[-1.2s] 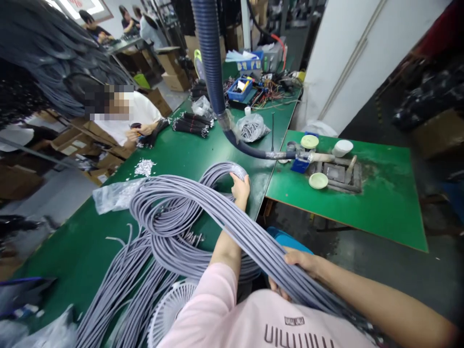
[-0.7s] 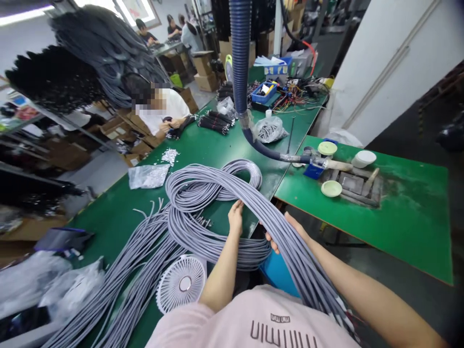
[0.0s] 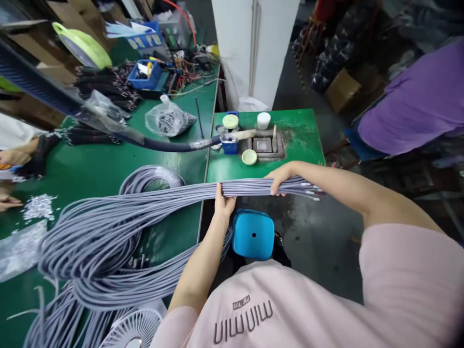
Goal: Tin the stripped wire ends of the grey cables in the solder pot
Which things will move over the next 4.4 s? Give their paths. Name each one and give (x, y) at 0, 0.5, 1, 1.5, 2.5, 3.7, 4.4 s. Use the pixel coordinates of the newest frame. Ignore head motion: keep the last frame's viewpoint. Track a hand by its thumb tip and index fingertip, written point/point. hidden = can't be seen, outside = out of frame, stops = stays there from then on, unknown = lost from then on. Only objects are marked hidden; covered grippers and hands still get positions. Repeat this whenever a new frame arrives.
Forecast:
bundle of grey cables: (170, 200) (187, 202) (192, 207) (195, 203) (167, 224) (172, 182) (179, 180)
left hand: (220, 182)/(226, 181) (241, 175)/(243, 177) (188, 183)/(165, 179) (181, 163)/(167, 164) (123, 262)/(134, 239) (173, 191)/(163, 194) (169, 191)/(160, 194)
right hand: (274, 195)/(264, 191) (269, 187)/(267, 169) (262, 184)/(263, 171) stops

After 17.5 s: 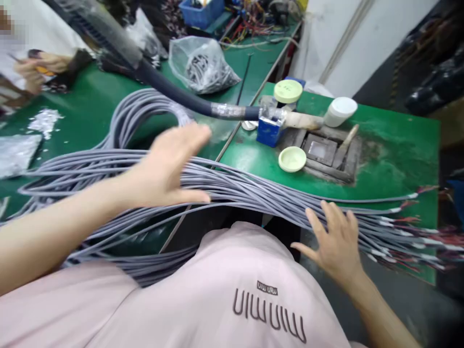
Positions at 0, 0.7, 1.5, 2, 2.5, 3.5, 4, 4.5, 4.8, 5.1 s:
bundle of grey cables: (203, 182) (180, 164) (205, 156) (216, 159) (222, 162) (218, 168) stops
single grey cable: hidden hidden hidden hidden hidden (334, 233) (393, 280) (318, 251) (309, 240) (303, 249)
left hand: (205, 207)/(210, 157) (203, 180)/(210, 160) (207, 174)/(214, 151) (208, 179)/(219, 165) (269, 166)/(268, 159) (312, 229)/(308, 226) (317, 225)/(322, 218) (309, 230)/(313, 223) (307, 210)/(305, 211) (313, 231)/(311, 231)
right hand: (297, 233)/(307, 208) (312, 217)/(315, 199) (349, 218)/(341, 201) (361, 217)/(360, 201) (337, 192)/(339, 184) (317, 240)/(307, 233) outside (327, 242)/(318, 236) (307, 243)/(299, 242) (307, 239)/(302, 250)

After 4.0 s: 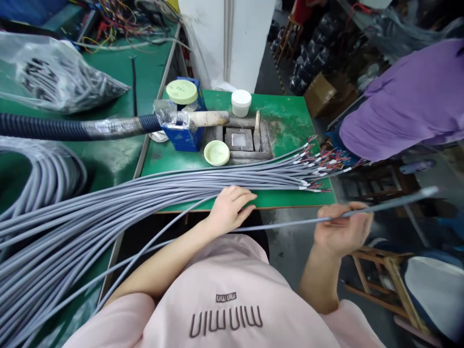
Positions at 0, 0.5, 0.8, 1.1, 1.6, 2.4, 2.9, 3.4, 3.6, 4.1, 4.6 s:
single grey cable: (312, 221) (266, 229) (255, 224) (252, 235) (248, 225) (251, 226) (249, 222) (248, 223) (249, 223) (253, 223) (263, 228)
left hand: (255, 208)/(257, 199) (251, 216)/(254, 207) (239, 200)/(242, 201) (249, 217)/(252, 216) (228, 202)/(228, 200) (228, 192)/(228, 199) (232, 189)/(231, 189) (234, 188)/(233, 190) (236, 187)/(235, 190) (244, 189)/(239, 192) (253, 205)/(252, 204)
right hand: (353, 212)/(343, 209) (269, 217)/(263, 215) (256, 227)/(251, 229) (254, 224)/(255, 235) (247, 219)/(241, 224) (248, 214)/(242, 222) (245, 211)/(239, 218) (245, 210)/(239, 217) (245, 210)/(240, 217) (248, 211)/(244, 218) (258, 204)/(251, 216)

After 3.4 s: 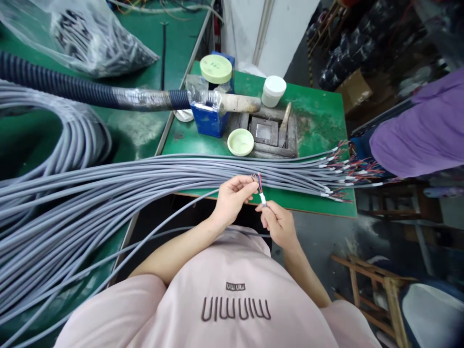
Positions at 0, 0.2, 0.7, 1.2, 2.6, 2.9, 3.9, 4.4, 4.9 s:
single grey cable: (267, 220) (268, 221) (272, 222) (283, 229) (286, 200) (290, 183) (295, 168) (301, 172) (300, 172)
left hand: (259, 183)/(256, 184) (262, 182)/(258, 185) (270, 186)/(262, 187) (276, 203)/(275, 202) (257, 181)/(255, 173) (240, 177)/(235, 162) stops
right hand: (264, 207)/(257, 213) (265, 207)/(258, 213) (268, 209)/(260, 214) (280, 203)/(269, 213) (276, 161)/(275, 168) (250, 133)/(255, 141) (259, 123)/(261, 130) (275, 126)/(277, 130) (273, 127)/(275, 131)

